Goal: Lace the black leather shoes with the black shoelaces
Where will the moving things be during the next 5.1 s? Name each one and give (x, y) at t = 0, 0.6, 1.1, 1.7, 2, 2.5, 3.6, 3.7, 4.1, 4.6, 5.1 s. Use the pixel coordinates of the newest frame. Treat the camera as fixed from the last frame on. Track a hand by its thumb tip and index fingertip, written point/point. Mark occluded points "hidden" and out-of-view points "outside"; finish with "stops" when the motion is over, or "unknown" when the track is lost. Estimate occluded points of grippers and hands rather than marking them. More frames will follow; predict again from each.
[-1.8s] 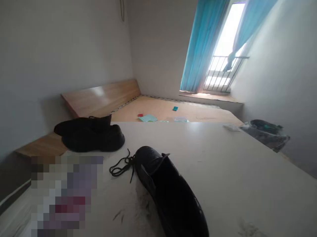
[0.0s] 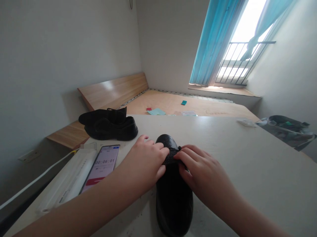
black shoelace: (143, 153) (143, 153) (149, 160) (175, 126) (135, 100) (187, 134) (169, 144) (174, 143) (183, 143) (178, 140) (177, 140)
left hand: (164, 163)/(165, 161) (151, 146)/(153, 148) (145, 155)/(144, 158) (173, 112)/(180, 118) (128, 74)/(137, 86) (188, 122)/(201, 126) (138, 109)/(147, 105) (162, 132)/(167, 134) (184, 147)/(175, 153) (180, 149)/(177, 154) (179, 152)/(177, 156)
right hand: (183, 163)/(177, 164) (175, 146)/(175, 152) (170, 144)/(166, 151) (189, 129)/(186, 142) (201, 119)/(202, 133) (180, 150)/(173, 130) (219, 122)/(216, 123) (207, 123)/(206, 128) (184, 144)/(187, 150) (183, 151)/(188, 156) (179, 152)/(188, 156)

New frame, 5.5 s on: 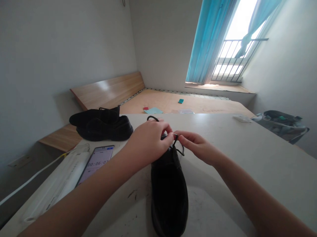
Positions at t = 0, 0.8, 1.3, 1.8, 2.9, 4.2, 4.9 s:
black shoelace: (176, 140) (148, 138) (159, 124) (159, 124) (159, 145) (163, 128) (158, 141)
left hand: (174, 136)/(171, 141) (129, 85)/(126, 97) (122, 82)/(128, 85) (118, 70)/outside (145, 147)/(149, 150) (139, 141)/(143, 134) (157, 124)/(158, 123)
right hand: (176, 137)/(174, 146) (143, 132)/(149, 135) (158, 123)/(160, 133) (161, 121)/(163, 131) (159, 153)/(160, 153) (172, 107)/(171, 110) (167, 116)/(171, 128)

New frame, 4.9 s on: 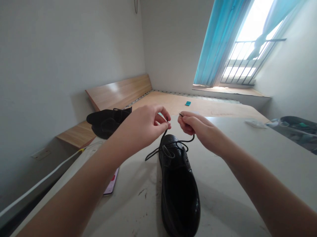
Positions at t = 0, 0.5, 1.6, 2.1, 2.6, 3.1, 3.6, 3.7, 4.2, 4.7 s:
black shoelace: (171, 142) (170, 142) (149, 104) (179, 124) (179, 120) (187, 127) (183, 117) (180, 119) (182, 120) (183, 141)
left hand: (171, 126)/(171, 125) (176, 115)/(177, 116) unknown
right hand: (180, 118)/(184, 130) (173, 119)/(181, 136) (171, 132)/(179, 152) (198, 106)/(201, 135) (198, 104)/(198, 131) (212, 84)/(217, 113) (204, 95)/(211, 120) (199, 101)/(208, 123) (202, 101)/(213, 122) (239, 84)/(255, 87)

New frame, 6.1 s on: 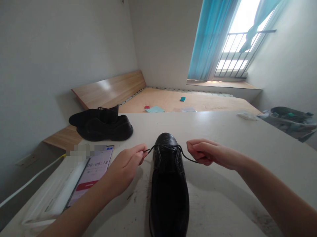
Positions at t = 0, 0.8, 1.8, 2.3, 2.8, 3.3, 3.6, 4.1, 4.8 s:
black leather shoe: (169, 183) (169, 183) (168, 187) (167, 188) (166, 193) (162, 197) stops
black shoelace: (169, 147) (170, 149) (171, 148) (172, 148) (168, 147) (165, 148) (153, 153) (147, 148) (148, 120)
left hand: (143, 151)/(142, 162) (152, 155)/(150, 164) (157, 161)/(162, 154) (153, 161)/(160, 155) (152, 160)/(156, 157) (157, 149)/(158, 153) (143, 146)/(152, 140) (139, 134)/(145, 127) (145, 142)/(150, 126)
right hand: (190, 150)/(201, 154) (184, 155)/(184, 161) (179, 155)/(182, 161) (182, 164)/(180, 164) (182, 162)/(178, 164) (177, 154)/(175, 158) (156, 148)/(160, 152) (134, 140)/(144, 142) (147, 117)/(160, 142)

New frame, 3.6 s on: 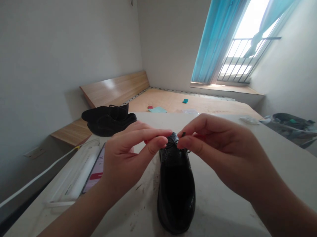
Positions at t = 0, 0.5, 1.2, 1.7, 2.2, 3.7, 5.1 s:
black shoelace: (174, 142) (162, 141) (171, 116) (175, 121) (194, 154) (184, 148) (181, 150)
left hand: (165, 137)/(173, 132) (156, 129)/(159, 124) (160, 136)/(163, 123) unknown
right hand: (178, 138)/(181, 142) (153, 133)/(160, 136) (171, 113)/(180, 134) (170, 121)/(183, 155) (217, 88)/(221, 120) (195, 161)/(202, 171) (197, 160)/(187, 149)

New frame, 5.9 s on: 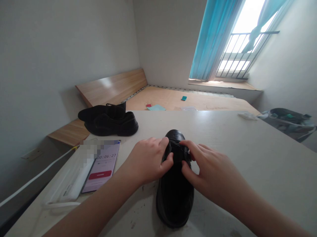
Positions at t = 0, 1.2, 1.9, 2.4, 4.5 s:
black shoelace: (178, 145) (177, 147) (169, 140) (171, 143) (194, 167)
left hand: (172, 154)/(165, 150) (164, 155)/(167, 151) (167, 140)/(168, 138) (172, 148)/(179, 145) (174, 161)/(175, 142)
right hand: (185, 161)/(181, 147) (188, 151)/(183, 157) (173, 140)/(173, 142) (167, 149)/(173, 151) (253, 140)/(250, 179)

